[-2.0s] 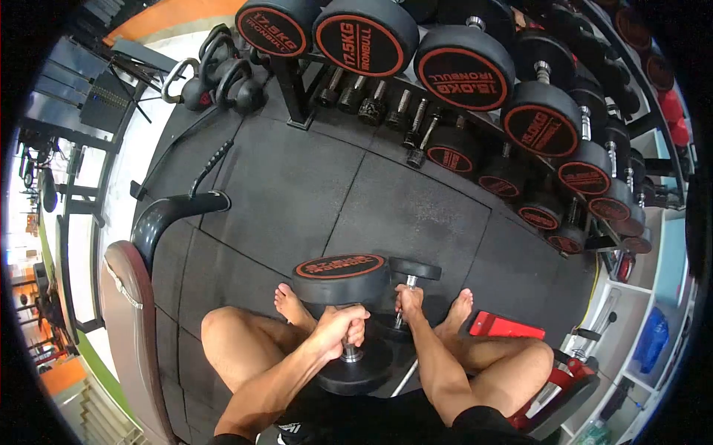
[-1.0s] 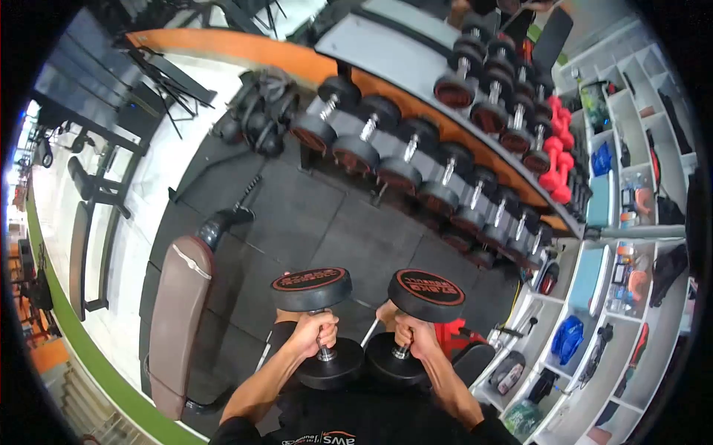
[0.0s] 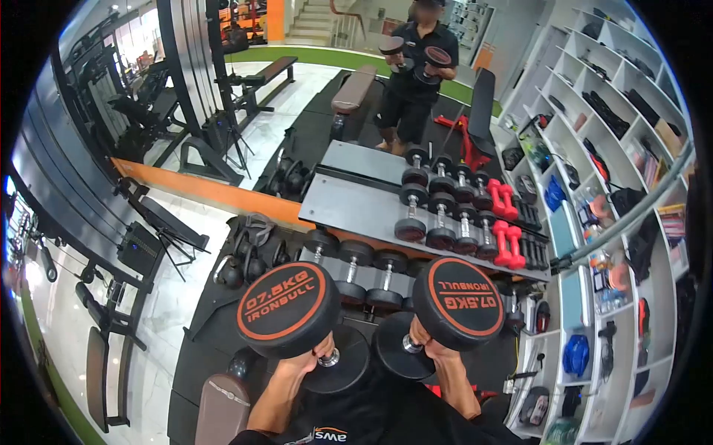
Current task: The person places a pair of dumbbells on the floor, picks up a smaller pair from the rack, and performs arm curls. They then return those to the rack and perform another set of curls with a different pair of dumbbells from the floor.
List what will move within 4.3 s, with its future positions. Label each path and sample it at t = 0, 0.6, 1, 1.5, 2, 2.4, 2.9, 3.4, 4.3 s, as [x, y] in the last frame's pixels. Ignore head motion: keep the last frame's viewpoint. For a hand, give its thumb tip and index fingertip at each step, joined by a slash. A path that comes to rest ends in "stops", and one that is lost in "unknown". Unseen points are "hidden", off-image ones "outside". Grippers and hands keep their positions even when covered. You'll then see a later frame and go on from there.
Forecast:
black 7.5 kg dumbbell with orange lettering: [314, 337] [314, 233] [312, 205] [306, 207] [303, 211] [309, 207] [331, 188] [342, 186] [343, 174]
black 7.5 kg dumbbell with orange lettering: [429, 328] [417, 227] [393, 210] [381, 206] [379, 200] [378, 199] [379, 197] [379, 195] [379, 205]
left hand: [327, 322]/[310, 342] [310, 223]/[312, 233] [309, 199]/[310, 203] [303, 204]/[304, 205] [302, 209]/[303, 207] [310, 204]/[310, 206] [339, 185]/[334, 187] [351, 186]/[346, 186] [352, 195]/[346, 180]
right hand: [439, 306]/[428, 328] [419, 208]/[415, 226] [394, 199]/[390, 211] [374, 200]/[375, 201] [373, 193]/[376, 194] [372, 193]/[377, 194] [373, 195]/[377, 194] [373, 192]/[377, 193] [375, 197]/[381, 207]

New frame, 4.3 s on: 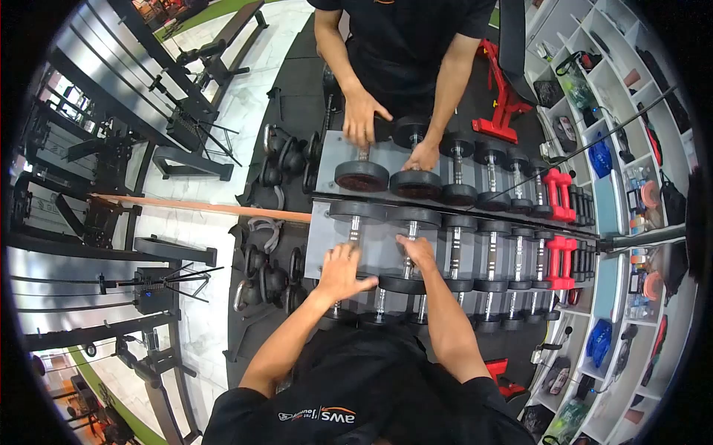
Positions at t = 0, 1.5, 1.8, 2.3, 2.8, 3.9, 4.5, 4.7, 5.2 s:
left hand: [373, 281]/[360, 249] [367, 290]/[364, 280] [367, 291]/[364, 279] [367, 292]/[366, 277] [365, 291]/[366, 278] [366, 312]/[372, 292] [416, 383]/[425, 371] [453, 411]/[467, 399] [510, 422]/[531, 406]
right hand: [403, 237]/[413, 249] [376, 293]/[381, 281] [374, 294]/[383, 280] [373, 295]/[380, 281] [372, 296]/[381, 279] [450, 415]/[460, 408] outside outside outside/[530, 444]

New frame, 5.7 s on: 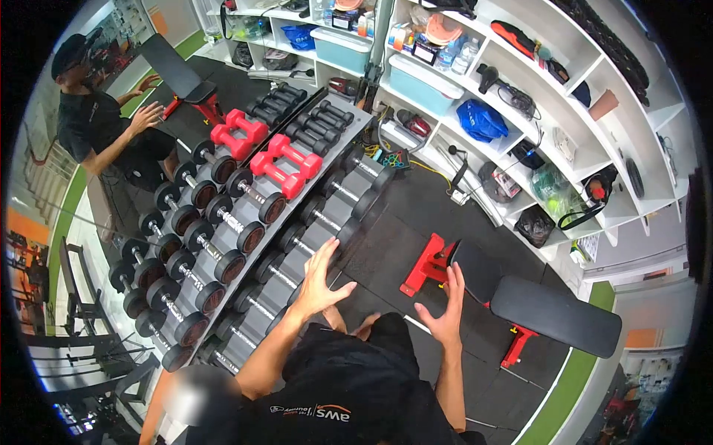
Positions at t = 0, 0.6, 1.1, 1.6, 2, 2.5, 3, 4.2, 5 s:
left hand: [353, 287]/[336, 242] [415, 208]/[394, 170] [428, 182]/[400, 152] [419, 146]/[391, 120] [391, 132]/[358, 116] [371, 115]/[338, 110] [369, 98]/[338, 102] [338, 117]/[315, 119] [337, 120]/[314, 125]
right hand: [418, 305]/[451, 268] [470, 227]/[481, 190] [469, 187]/[471, 152] [456, 154]/[454, 121] [431, 136]/[419, 107] [399, 108]/[383, 89] [371, 88]/[359, 81] [338, 113]/[333, 103] [336, 115]/[332, 106]

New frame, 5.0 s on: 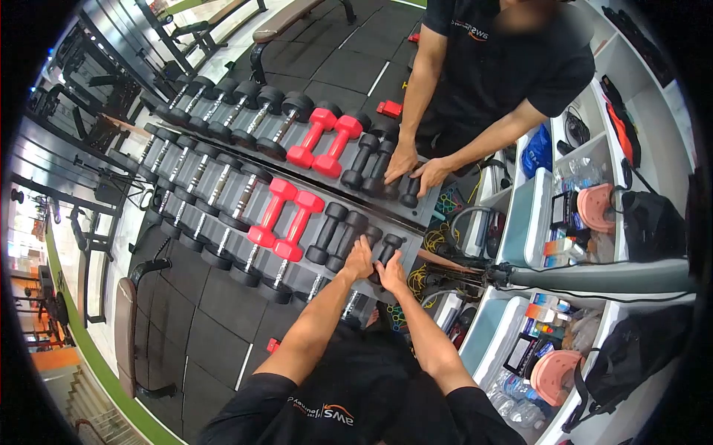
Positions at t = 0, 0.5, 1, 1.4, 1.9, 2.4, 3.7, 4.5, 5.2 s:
small black dumbbell: [364, 247] [359, 282] [292, 351] [240, 395] [204, 405] [183, 411] [128, 373] [126, 399] [140, 424]
small black dumbbell: [384, 258] [382, 283] [317, 342] [251, 385] [199, 393] [172, 402] [119, 355] [116, 386] [128, 415]
left hand: [373, 264]/[360, 236] [366, 282]/[368, 276] [295, 333]/[306, 348] [240, 387]/[249, 388] [200, 398]/[203, 395] [177, 405]/[180, 403] [123, 365]/[126, 367] [119, 392]/[123, 393] [134, 418]/[136, 420]
right hand: [375, 262]/[397, 250] [378, 288]/[381, 271] [304, 339]/[313, 346] [240, 387]/[246, 385] [192, 396]/[199, 396] [166, 405]/[176, 406] [119, 363]/[123, 362] [118, 392]/[122, 390] [130, 420]/[133, 419]

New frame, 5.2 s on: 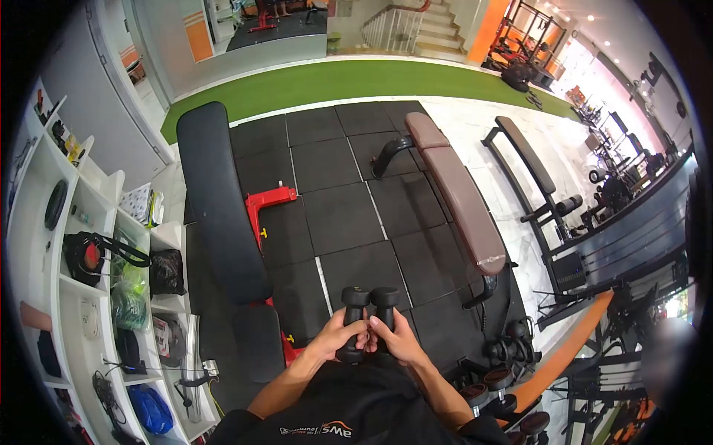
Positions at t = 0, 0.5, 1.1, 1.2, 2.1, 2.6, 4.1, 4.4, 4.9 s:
small black dumbbell: [352, 324] [392, 263] [374, 207] [366, 193] [362, 183] [361, 225] [354, 238] stops
small black dumbbell: [383, 324] [426, 258] [419, 214] [413, 204] [397, 218] [405, 247] [402, 272] stops
left hand: [369, 324]/[364, 324] [408, 258]/[403, 261] [388, 204]/[383, 204] [381, 190]/[376, 191] [375, 181]/[370, 182] [371, 222]/[368, 222] [359, 238]/[354, 234] [357, 238]/[354, 230] [386, 246]/[387, 233]
right hand: [372, 318]/[370, 318] [416, 252]/[415, 256] [409, 207]/[411, 213] [403, 197]/[404, 203] [391, 209]/[391, 215] [403, 239]/[403, 243] [398, 273]/[408, 272] [399, 278]/[409, 278] [402, 260]/[417, 260]

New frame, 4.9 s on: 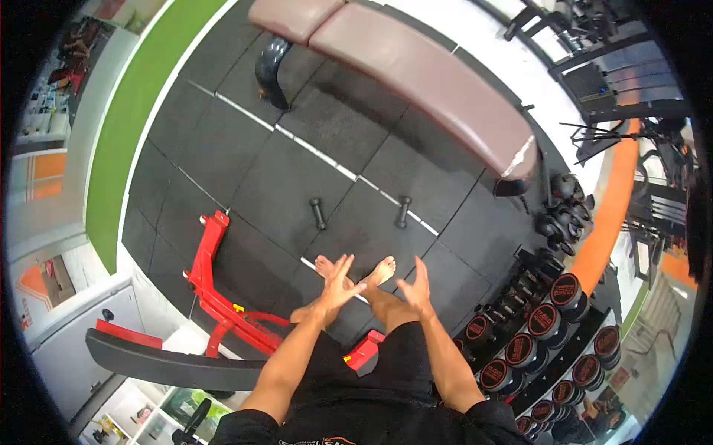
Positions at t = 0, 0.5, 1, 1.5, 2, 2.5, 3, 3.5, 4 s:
left hand: [364, 287]/[352, 256] [372, 354]/[375, 302] [402, 429]/[442, 392] outside outside outside outside outside outside
right hand: [399, 279]/[418, 256] [423, 362]/[458, 325] outside outside outside outside outside unknown

